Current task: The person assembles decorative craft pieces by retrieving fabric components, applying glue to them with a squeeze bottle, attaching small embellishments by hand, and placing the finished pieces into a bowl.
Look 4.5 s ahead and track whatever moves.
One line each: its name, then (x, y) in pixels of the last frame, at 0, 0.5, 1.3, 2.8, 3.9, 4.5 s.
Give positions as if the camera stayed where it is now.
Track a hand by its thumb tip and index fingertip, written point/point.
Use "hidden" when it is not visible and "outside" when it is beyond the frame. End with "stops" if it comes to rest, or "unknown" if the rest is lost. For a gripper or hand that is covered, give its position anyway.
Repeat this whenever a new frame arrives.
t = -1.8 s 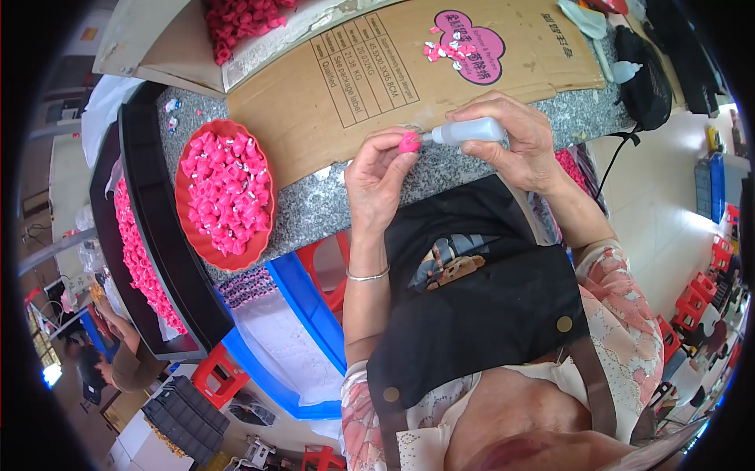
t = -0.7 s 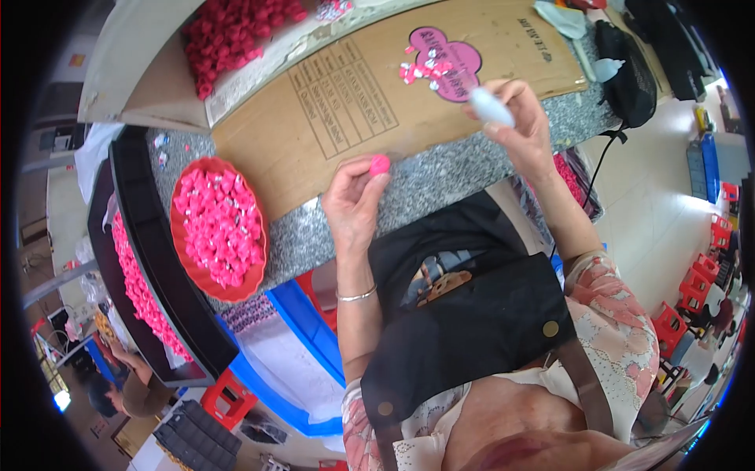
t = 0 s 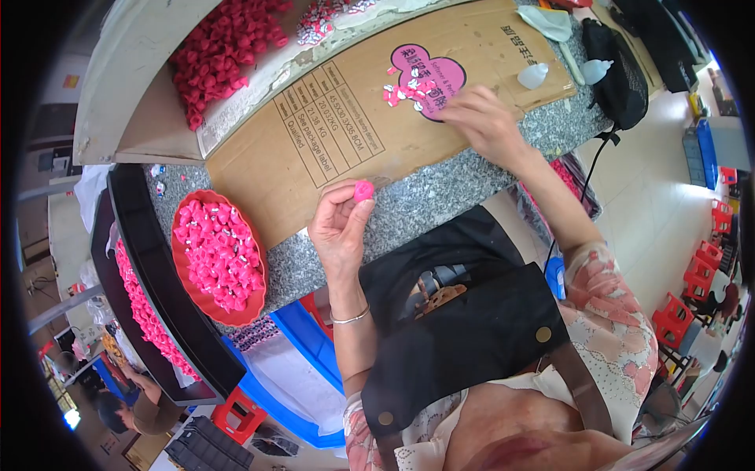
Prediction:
pink craft piece: (365, 191) (361, 202) (386, 208) (381, 214) (380, 201) (381, 202)
left hand: (370, 201)/(359, 189) (368, 210)/(359, 198) (391, 214)/(388, 202) (391, 221)/(385, 209) (386, 207)/(376, 196) (389, 208)/(377, 197)
right hand: (458, 120)/(449, 114) (409, 118)/(409, 108) (394, 202)/(388, 201) (397, 211)/(387, 204) (393, 199)/(390, 198) (393, 199)/(390, 198)

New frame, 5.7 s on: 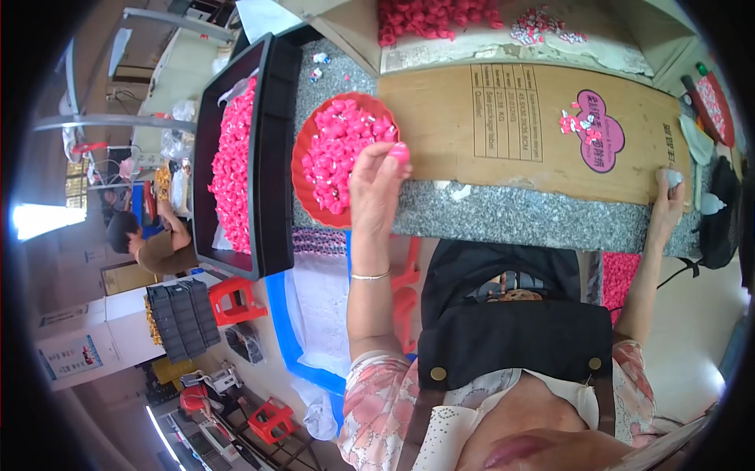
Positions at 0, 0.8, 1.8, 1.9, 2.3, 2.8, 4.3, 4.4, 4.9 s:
translucent glue squeeze bottle: (672, 179) (677, 193) (592, 204) (589, 213) (573, 223) (565, 222) (562, 214) stops
pink craft piece: hidden (458, 20) (493, 188) (499, 191) (506, 188) (507, 191) stops
left hand: (395, 157)/(391, 143) (452, 29)/(454, 19) (498, 206)/(490, 184) (503, 207)/(496, 186) (506, 199)/(506, 186) (507, 200)/(508, 190) stops
right hand: (662, 176)/(667, 168) (670, 189)/(678, 182) (588, 213)/(601, 188) (586, 224)/(599, 197) (567, 229)/(579, 201) (555, 225)/(565, 202) (553, 218)/(560, 196) stops

